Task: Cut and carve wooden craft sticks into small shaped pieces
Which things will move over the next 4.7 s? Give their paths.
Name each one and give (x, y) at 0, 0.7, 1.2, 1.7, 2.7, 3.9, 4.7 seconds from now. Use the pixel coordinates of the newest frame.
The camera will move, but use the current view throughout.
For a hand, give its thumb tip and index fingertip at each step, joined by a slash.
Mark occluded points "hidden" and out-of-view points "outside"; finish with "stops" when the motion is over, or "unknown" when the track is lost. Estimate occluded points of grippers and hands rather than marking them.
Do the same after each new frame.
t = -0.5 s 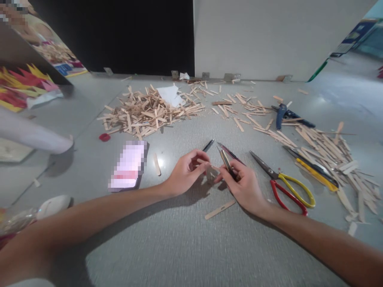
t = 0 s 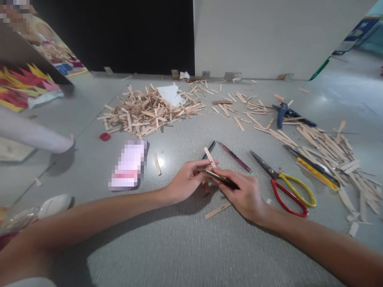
notched wooden craft stick: (211, 159) (204, 149) (208, 152) (209, 154) (206, 151) (208, 151) (214, 167)
slim metal utility knife: (220, 178) (224, 169) (225, 171) (222, 172) (224, 172) (230, 163) (232, 159)
left hand: (220, 170)/(222, 169) (207, 156)/(206, 167) (208, 160)/(209, 168) (206, 160)/(203, 171) (213, 156)/(210, 176) (212, 157)/(213, 167) (218, 169)/(220, 171)
right hand: (219, 178)/(210, 172) (223, 172)/(214, 162) (224, 173)/(213, 159) (222, 174)/(211, 160) (221, 173)/(212, 163) (230, 167)/(219, 157) (225, 164)/(226, 165)

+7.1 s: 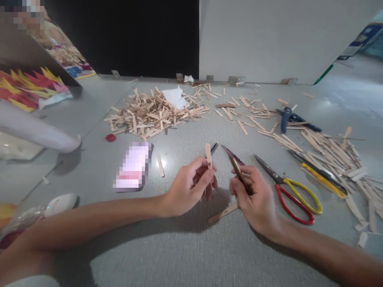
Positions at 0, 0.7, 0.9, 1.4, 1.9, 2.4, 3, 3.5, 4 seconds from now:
notched wooden craft stick: (209, 158) (219, 157) (220, 158) (226, 165) (223, 159) (215, 154) (235, 169) (235, 182) (229, 183)
slim metal utility knife: (238, 170) (243, 184) (240, 187) (238, 189) (237, 189) (235, 185) (263, 162) (258, 162) (255, 173)
left hand: (219, 170)/(215, 174) (214, 178)/(221, 179) (215, 180)/(219, 188) (207, 180)/(217, 171) (208, 177)/(211, 185) (230, 171)/(222, 190) (229, 178)/(228, 196) (219, 186)/(230, 184) (218, 186)/(225, 188)
right hand: (230, 178)/(230, 178) (261, 206)/(250, 174) (256, 205)/(237, 174) (258, 218)/(244, 190) (247, 206)/(229, 176) (241, 197)/(224, 170) (247, 173)/(244, 168) (242, 174)/(250, 189) (238, 179)/(242, 196)

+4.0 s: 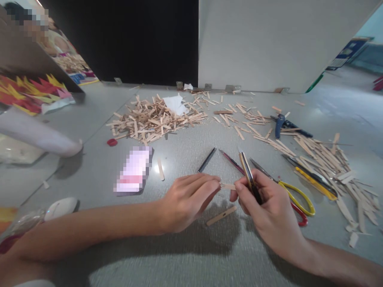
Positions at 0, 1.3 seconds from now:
slim metal utility knife: (249, 175) (240, 168)
left hand: (215, 189)/(222, 190) (219, 176)/(214, 184)
right hand: (234, 182)/(238, 197) (234, 171)/(234, 180)

